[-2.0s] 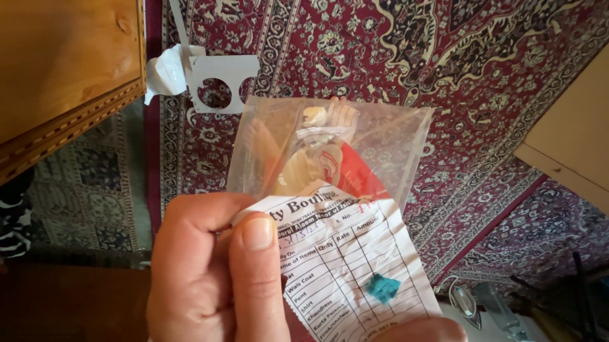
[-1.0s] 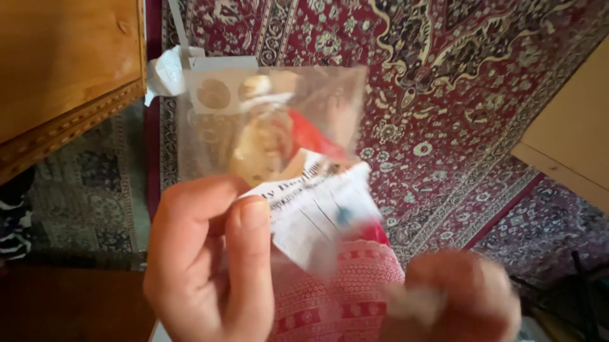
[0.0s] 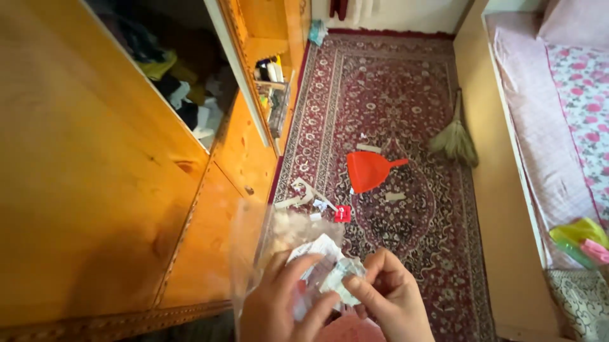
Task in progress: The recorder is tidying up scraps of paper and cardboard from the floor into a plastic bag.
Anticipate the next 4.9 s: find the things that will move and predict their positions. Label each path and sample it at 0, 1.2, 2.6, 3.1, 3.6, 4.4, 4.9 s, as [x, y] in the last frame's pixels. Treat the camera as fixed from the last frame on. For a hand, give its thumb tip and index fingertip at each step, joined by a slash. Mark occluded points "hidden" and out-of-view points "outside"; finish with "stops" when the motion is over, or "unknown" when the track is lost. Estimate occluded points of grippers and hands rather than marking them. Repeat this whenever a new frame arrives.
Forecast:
clear plastic bag: [281, 242] [365, 253] [276, 210] [321, 218] [310, 295] [302, 322] [304, 328]
receipt with teal swatch: [312, 258] [360, 252] [326, 248] [332, 276] [303, 267] [319, 292] [321, 294]
receipt with blue print: [343, 278] [396, 258] [352, 206] [391, 175] [348, 199] [367, 238] [365, 241]
left hand: [334, 295]/[314, 255] [363, 272]/[366, 255] [322, 248]/[311, 273] [286, 235]/[310, 250] [242, 211]/[282, 234] [249, 223]/[295, 252] [252, 227]/[298, 255]
right hand: [354, 282]/[369, 283] [375, 213]/[364, 216] [368, 252]/[358, 227] [396, 224]/[386, 204] [361, 276]/[350, 239] [379, 307]/[376, 316] [379, 310]/[374, 318]

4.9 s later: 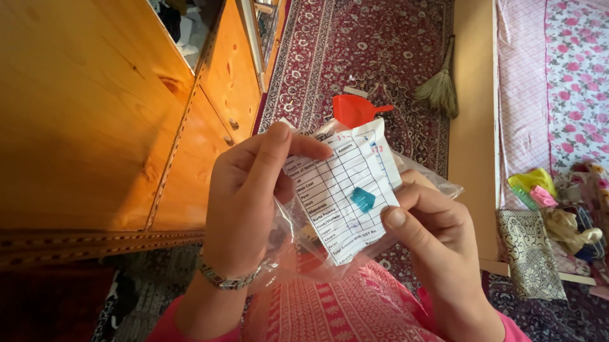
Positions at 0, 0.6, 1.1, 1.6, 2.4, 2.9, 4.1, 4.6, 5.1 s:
clear plastic bag: [328, 223] [330, 234] [331, 234] [331, 237] [328, 238] [327, 242] [301, 234] [299, 234] [306, 222]
receipt with teal swatch: [341, 198] [341, 205] [340, 206] [342, 209] [343, 211] [341, 214] [329, 211] [333, 209] [361, 211]
receipt with blue print: [383, 154] [381, 161] [381, 163] [384, 167] [385, 169] [382, 172] hidden hidden hidden
left hand: [280, 126]/[321, 160] [282, 134]/[322, 163] [281, 134]/[321, 165] [283, 140]/[322, 168] [285, 143]/[322, 173] [282, 146]/[320, 175] [315, 169]/[324, 178] [316, 183]/[322, 180] [292, 178]/[291, 155]
right hand: [391, 214]/[384, 222] [394, 219]/[386, 229] [392, 219]/[388, 230] [394, 225]/[390, 236] [395, 226]/[389, 238] [393, 227]/[386, 239] [350, 205]/[332, 210] [341, 210]/[331, 202] [367, 204]/[369, 199]

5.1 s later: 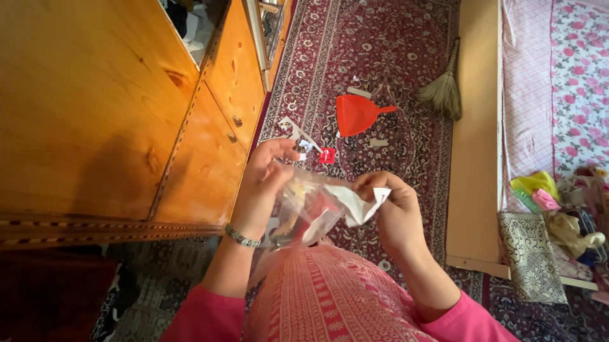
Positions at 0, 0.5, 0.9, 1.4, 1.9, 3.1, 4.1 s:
clear plastic bag: [304, 211] [302, 206] [297, 189] [281, 209] [290, 242] [256, 266] [261, 245]
receipt with teal swatch: [360, 202] [344, 201] hidden hidden hidden hidden hidden
large crumpled white paper: [234, 228] [234, 228] [234, 228] [234, 228] [234, 228] [234, 228] [257, 220]
cardboard cutout with round holes: hidden hidden hidden [260, 231] [260, 231] [260, 231] [296, 222]
left hand: [292, 167]/[291, 146] [283, 183]/[289, 157] [301, 191]/[301, 188] [323, 214]/[322, 208] [299, 239]/[295, 237] [241, 264]/[244, 262] [251, 225]/[248, 224]
right hand: [365, 195]/[367, 190] [347, 204]/[347, 196] [314, 243]/[303, 232] [307, 225]/[301, 213] [299, 253]/[289, 244] [280, 237]/[282, 235] [285, 220]/[290, 200]

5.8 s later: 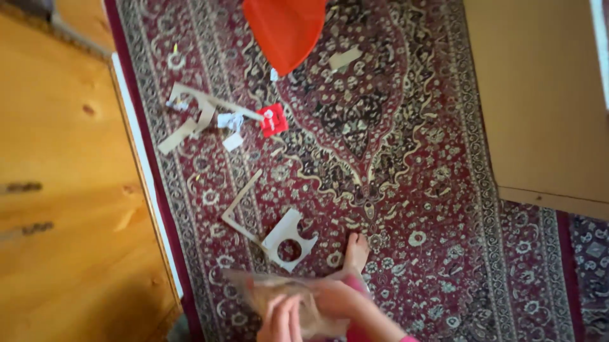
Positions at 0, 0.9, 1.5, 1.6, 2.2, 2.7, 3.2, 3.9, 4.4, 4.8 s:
clear plastic bag: [285, 299] [308, 112] [262, 152] [264, 156] [258, 145] [251, 125] [244, 94] [264, 128] [263, 183] [260, 140]
large crumpled white paper: hidden [305, 82] [261, 136] [267, 141] [258, 131] [247, 110] [240, 77] hidden hidden hidden
red paper packet: [273, 120] [273, 120] [273, 120] [274, 121] [248, 134] [269, 60] [282, 93] [272, 141] [272, 193] hidden
small crumpled paper: [229, 122] [229, 122] [229, 122] [229, 122] [244, 95] [260, 66] [266, 76] hidden hidden hidden
left hand: [296, 302]/[296, 296] [310, 118]/[304, 112] [256, 167]/[252, 170] [262, 170]/[257, 174] [254, 159]/[251, 164] [254, 138]/[250, 141] [256, 105]/[252, 106] [266, 129]/[262, 128] [264, 201]/[264, 204] unknown
right hand: [313, 305]/[300, 297] [323, 140]/[318, 138] [273, 115]/[260, 85] [269, 118]/[255, 90] [241, 114]/[238, 114] [253, 52]/[250, 63] [263, 65]/[258, 68] [277, 144]/[273, 126] [218, 109]/[213, 109] [219, 137]/[217, 131]

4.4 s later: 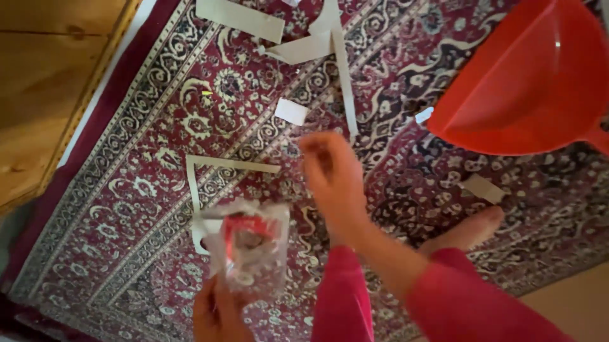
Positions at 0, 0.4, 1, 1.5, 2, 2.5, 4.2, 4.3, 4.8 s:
clear plastic bag: [247, 247] [298, 264] [482, 324] outside hidden hidden hidden outside hidden
right hand: [305, 161]/[299, 151] [271, 99]/[276, 89] [405, 238]/[399, 224] outside unknown

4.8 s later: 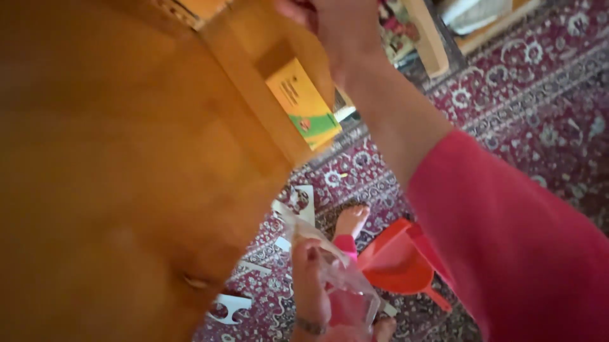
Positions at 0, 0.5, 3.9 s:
clear plastic bag: [333, 276] [318, 309] [326, 300]
left hand: [314, 249]/[323, 243] [285, 302]/[281, 301] [305, 326]/[300, 320]
right hand: outside [413, 275]/[408, 263] [363, 283]/[370, 276]

